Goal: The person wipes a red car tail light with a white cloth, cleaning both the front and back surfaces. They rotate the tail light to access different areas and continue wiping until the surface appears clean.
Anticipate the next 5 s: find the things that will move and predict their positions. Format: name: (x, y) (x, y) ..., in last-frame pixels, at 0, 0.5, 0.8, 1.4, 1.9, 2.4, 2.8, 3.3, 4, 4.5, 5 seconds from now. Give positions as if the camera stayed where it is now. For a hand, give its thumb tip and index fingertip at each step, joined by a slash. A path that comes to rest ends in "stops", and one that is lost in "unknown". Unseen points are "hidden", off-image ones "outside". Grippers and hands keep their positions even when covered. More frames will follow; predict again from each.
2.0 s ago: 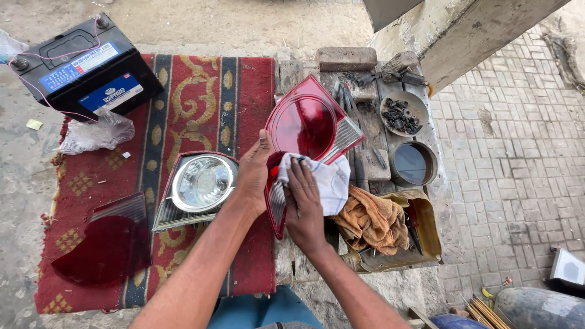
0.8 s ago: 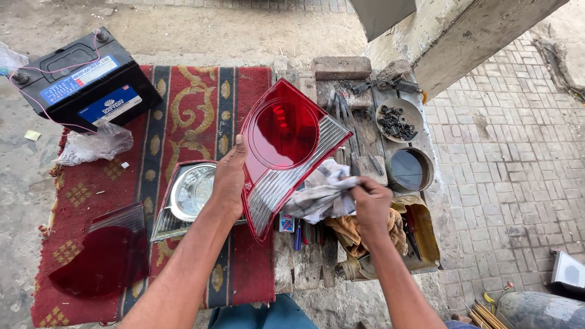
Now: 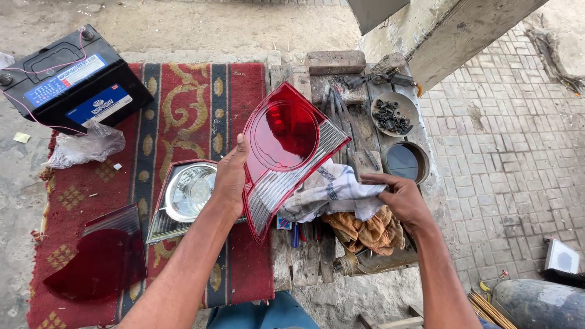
red tail light lens cover: (286, 155) (285, 153) (284, 153) (290, 152) (297, 151) (298, 154) (301, 155) (300, 161) (301, 152) (305, 147) (312, 154)
white cloth with blue stripes: (331, 193) (339, 182) (332, 185) (338, 183) (314, 183) (314, 188) (314, 187) (328, 165) (321, 192) (325, 170) (319, 191)
left hand: (242, 135)/(259, 138) (239, 134)/(256, 138) (240, 133)/(258, 136) (249, 133)/(266, 136) (264, 144)/(276, 150) (261, 142)/(272, 148) (266, 148)/(276, 151) (291, 150)/(297, 152) (265, 143)/(274, 145) (274, 139)/(286, 148) (265, 144)/(278, 164)
right hand: (379, 198)/(367, 177) (389, 175)/(387, 154) (373, 166)/(383, 158) (377, 165)/(378, 161) (285, 188)/(288, 163) (285, 202)/(288, 174) (279, 206)/(278, 178) (298, 159)/(313, 133) (287, 206)/(289, 179) (293, 176)/(304, 148) (273, 199)/(274, 167)

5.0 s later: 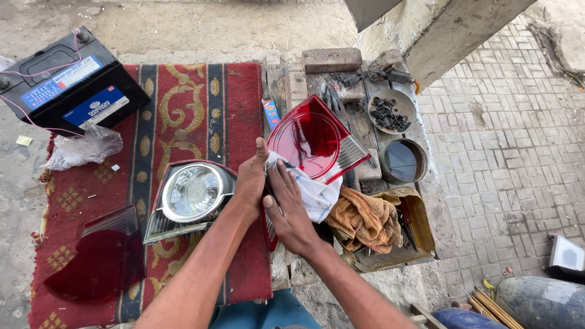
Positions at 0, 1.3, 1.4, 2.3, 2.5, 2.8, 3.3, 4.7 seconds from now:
red tail light lens cover: (306, 154) (305, 153) (308, 153) (353, 156) (350, 161) (347, 168) (319, 139) (208, 133)
white cloth with blue stripes: (311, 190) (307, 199) (306, 201) (285, 207) stops
left hand: (260, 144)/(273, 164) (267, 131)/(280, 153) (271, 128)/(284, 153) (292, 122)/(317, 138) (299, 119)/(315, 146) (286, 137)/(288, 174) (262, 121)/(294, 123) (154, 93)/(186, 108)
right hand: (266, 199)/(268, 166) (276, 210)/(271, 195) (271, 218)/(271, 200) (324, 230)/(321, 223) (326, 231)/(323, 223) (332, 207)/(330, 198) (328, 206)/(327, 195) (239, 129)/(240, 133)

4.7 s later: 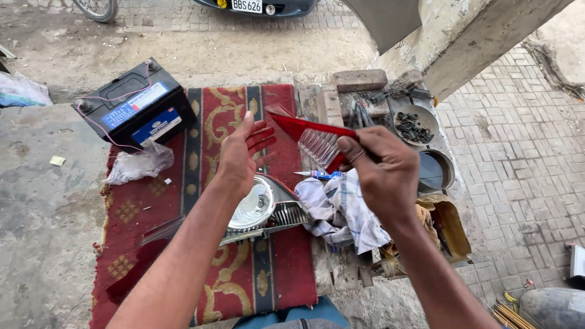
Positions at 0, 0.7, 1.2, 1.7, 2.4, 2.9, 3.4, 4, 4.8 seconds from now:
red tail light lens cover: (315, 142) (247, 194) (253, 206) (249, 204) (260, 171) (265, 177) stops
tail light housing with chrome reflector: (259, 208) (259, 208) (259, 208) (259, 208) (254, 177) (258, 179) stops
left hand: (250, 112)/(266, 124) (226, 181)/(213, 167) (236, 203)/(216, 196) (234, 201)/(219, 185) (231, 161)/(221, 150) (246, 163)/(233, 163) (238, 160)/(233, 168) (242, 169)/(237, 170) (242, 166)/(237, 170)
right hand: (343, 138)/(342, 141) (307, 204)/(311, 201) (306, 208)/(310, 213) (286, 207)/(297, 208) (289, 172)/(297, 152) (295, 176)/(300, 155) (293, 168)/(297, 154) (298, 169)/(304, 154) (333, 189)/(335, 183)

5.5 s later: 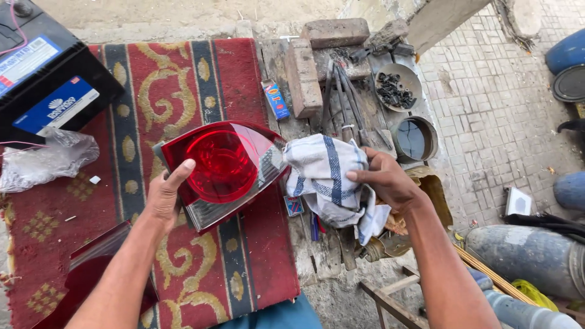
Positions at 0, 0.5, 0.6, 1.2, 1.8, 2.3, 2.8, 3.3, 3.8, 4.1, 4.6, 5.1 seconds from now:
red tail light lens cover: (223, 172) (226, 173) (225, 170) (224, 194) (222, 192) (207, 201) (208, 195) (203, 195) (203, 199) (193, 203) (188, 182) (215, 198)
white cloth with blue stripes: (331, 181) (336, 178) (334, 170) (341, 205) (342, 212) (354, 161) (310, 195) (286, 193) (290, 187) (309, 188) (298, 194) (300, 184)
tail light housing with chrome reflector: (221, 180) (223, 180) (222, 177) (219, 203) (218, 201) (204, 210) (204, 204) (200, 204) (200, 208) (190, 212) (186, 192) (214, 207)
left hand: (196, 161)/(191, 163) (198, 159)/(191, 163) (198, 154)/(193, 161) (193, 174)/(183, 187) (174, 175)/(166, 184) (179, 180)/(172, 191) (173, 176)/(166, 189) (159, 179)/(157, 190) (163, 180)/(163, 189) (152, 186)/(155, 184) (132, 170)/(140, 156) (173, 190)/(177, 177)
right hand: (344, 181)/(345, 163) (341, 161)/(344, 144) (333, 164)/(337, 148) (365, 169)/(365, 178) (375, 175)/(377, 179) (477, 107)/(467, 99) (339, 175)/(332, 161) (303, 215)/(302, 199) (322, 197)/(332, 190) (366, 179)/(369, 181) (322, 182)/(312, 203) (311, 199)/(318, 211)

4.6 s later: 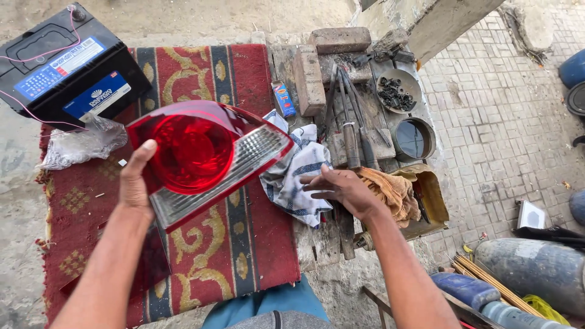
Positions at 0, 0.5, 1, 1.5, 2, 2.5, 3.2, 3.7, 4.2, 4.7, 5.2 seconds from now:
red tail light lens cover: (203, 159) (225, 177) (215, 167) (220, 168) (208, 190) (223, 180) (213, 207) (227, 142) (214, 211) (231, 142) (214, 175)
white cloth with blue stripes: (298, 175) (302, 173) (303, 173) (274, 179) (254, 166) (272, 158) (254, 168) (251, 181) (256, 166) (253, 182) (263, 161)
tail light housing with chrome reflector: (201, 168) (224, 185) (214, 175) (215, 178) (208, 205) (218, 192) (212, 212) (180, 150) (202, 201) (181, 146) (206, 188)
left hand: (159, 143)/(164, 136) (190, 166)/(193, 159) (178, 156)/(181, 149) (197, 153)/(195, 163) (200, 158)/(201, 178) (190, 167)/(195, 187) (188, 154)/(199, 182) (184, 152)/(207, 179) (194, 152)/(201, 178) (191, 150)/(203, 175) (196, 152)/(198, 177)
right hand: (319, 165)/(310, 184) (312, 186)/(319, 200) (337, 168)/(335, 160) (252, 209)/(257, 202) (229, 160)/(236, 136) (245, 152)/(254, 134) (210, 164)/(219, 143) (196, 191)/(198, 177) (208, 161)/(216, 139) (200, 197)/(202, 182) (222, 162)/(227, 140)

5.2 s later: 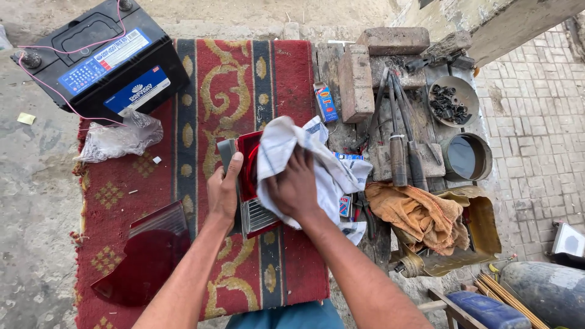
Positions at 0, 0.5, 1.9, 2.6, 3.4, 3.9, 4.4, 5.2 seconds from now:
red tail light lens cover: (254, 183) (265, 180) (260, 176) (270, 181) (280, 169) (282, 171) (275, 171) (297, 165)
white cloth with blue stripes: (309, 174) (319, 174) (314, 173) (342, 198) (341, 228) stops
tail light housing with chrome reflector: (245, 196) (254, 193) (251, 191) (266, 190) (278, 179) (280, 181) (274, 182) (297, 176)
left hand: (239, 158)/(237, 183) (240, 158)/(240, 183) (245, 155)/(238, 177) (227, 156)/(229, 176) (233, 133)/(248, 142) (213, 110)/(241, 146) (202, 105)/(230, 148) (218, 114)/(251, 141)
right hand: (266, 171)/(272, 147) (286, 177)/(294, 147) (279, 170)/(289, 152) (345, 209)/(339, 207) (325, 223)/(337, 141) (332, 231)/(338, 143) (331, 226)/(333, 144) (357, 216)/(352, 132)

